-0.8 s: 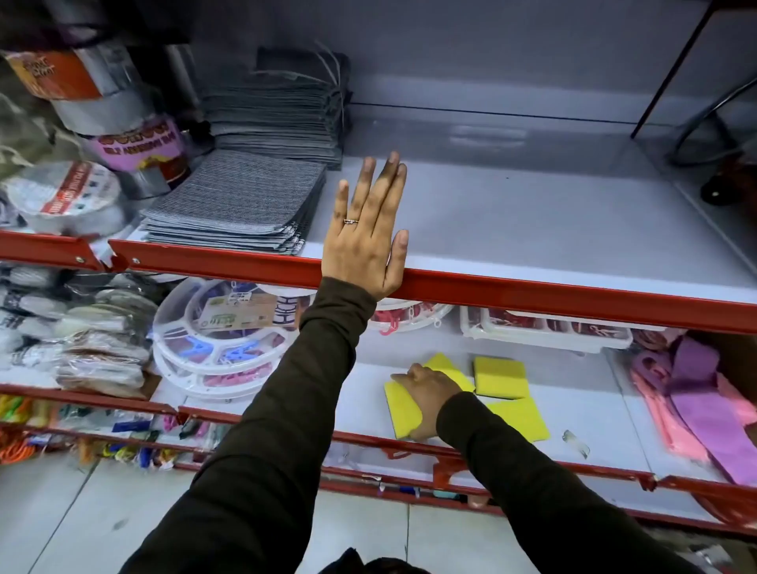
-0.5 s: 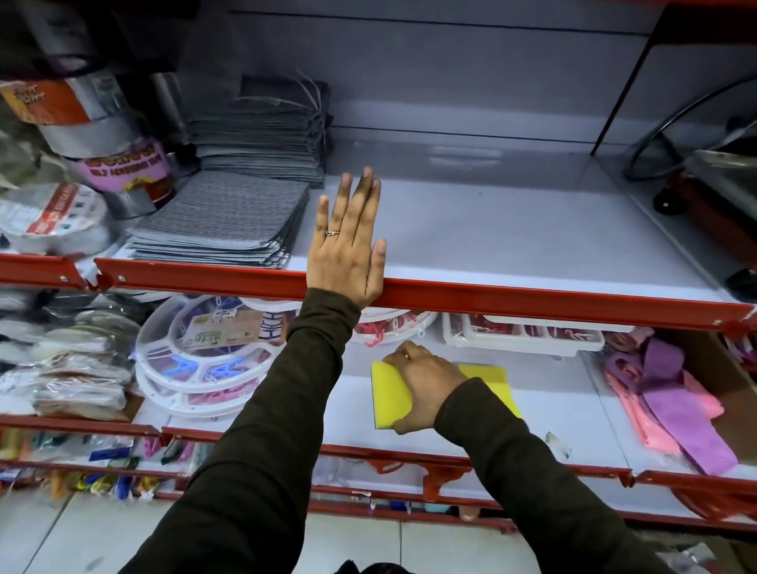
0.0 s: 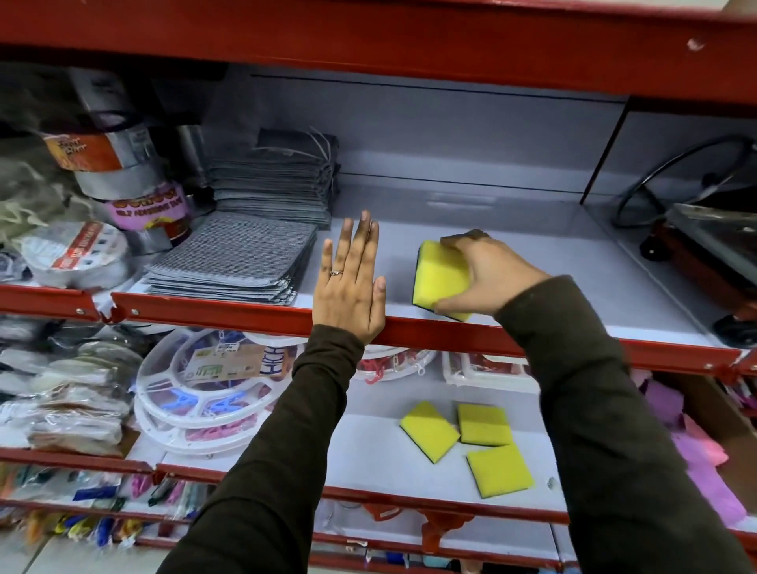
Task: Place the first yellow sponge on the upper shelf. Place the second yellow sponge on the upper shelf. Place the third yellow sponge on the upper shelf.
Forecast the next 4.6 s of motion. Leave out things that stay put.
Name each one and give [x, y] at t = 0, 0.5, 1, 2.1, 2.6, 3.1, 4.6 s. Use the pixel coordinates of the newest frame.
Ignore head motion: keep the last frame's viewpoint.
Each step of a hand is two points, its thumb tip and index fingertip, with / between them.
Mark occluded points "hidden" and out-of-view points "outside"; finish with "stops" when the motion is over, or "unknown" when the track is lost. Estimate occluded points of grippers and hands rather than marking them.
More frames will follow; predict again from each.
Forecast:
yellow sponge: [442, 279] [415, 294] stops
yellow sponge: [429, 431] [429, 431] [428, 431] [487, 277] [474, 298] stops
yellow sponge: [484, 424] [484, 424] [484, 424] [484, 424] [484, 424] [481, 423] [535, 303]
right hand: [430, 309]/[441, 242] [434, 327]/[424, 286] [457, 437]/[415, 396] [487, 320]/[482, 246] [507, 366]/[496, 323] [460, 413]/[503, 414] [553, 324]/[529, 298]

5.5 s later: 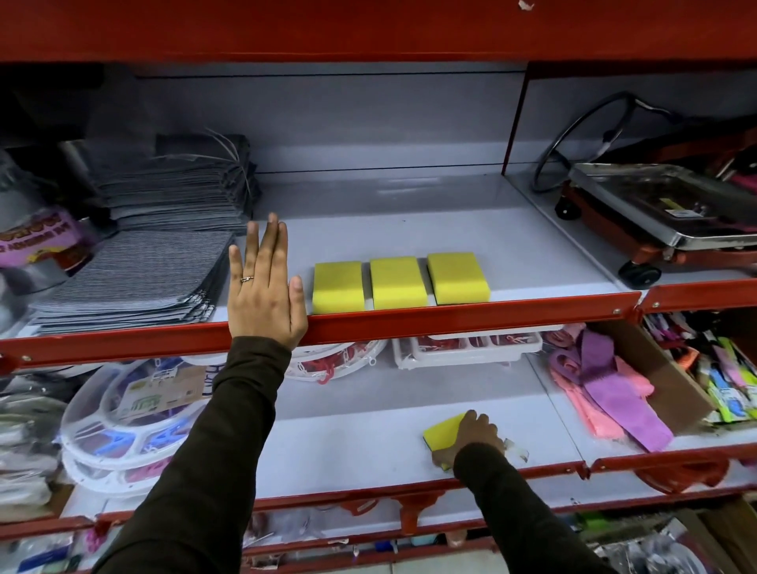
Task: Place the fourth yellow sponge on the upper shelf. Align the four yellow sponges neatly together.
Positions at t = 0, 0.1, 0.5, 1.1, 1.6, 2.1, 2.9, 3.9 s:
yellow sponge: [451, 437] [447, 440] [492, 298] [513, 274] [514, 274] [514, 274] [508, 277] [502, 280]
left hand: [292, 272]/[271, 221] [292, 272]/[269, 221] [291, 272]/[269, 221] [295, 273]/[279, 227] [331, 309]/[337, 299] [342, 309]/[347, 297] [470, 311]/[453, 301] [390, 299]/[384, 287]
right hand: [432, 461]/[472, 416] [433, 462]/[465, 415] [488, 339]/[486, 274] [522, 291]/[497, 257] [423, 324]/[399, 294] [426, 327]/[405, 286] [517, 324]/[498, 285] [487, 326]/[470, 290]

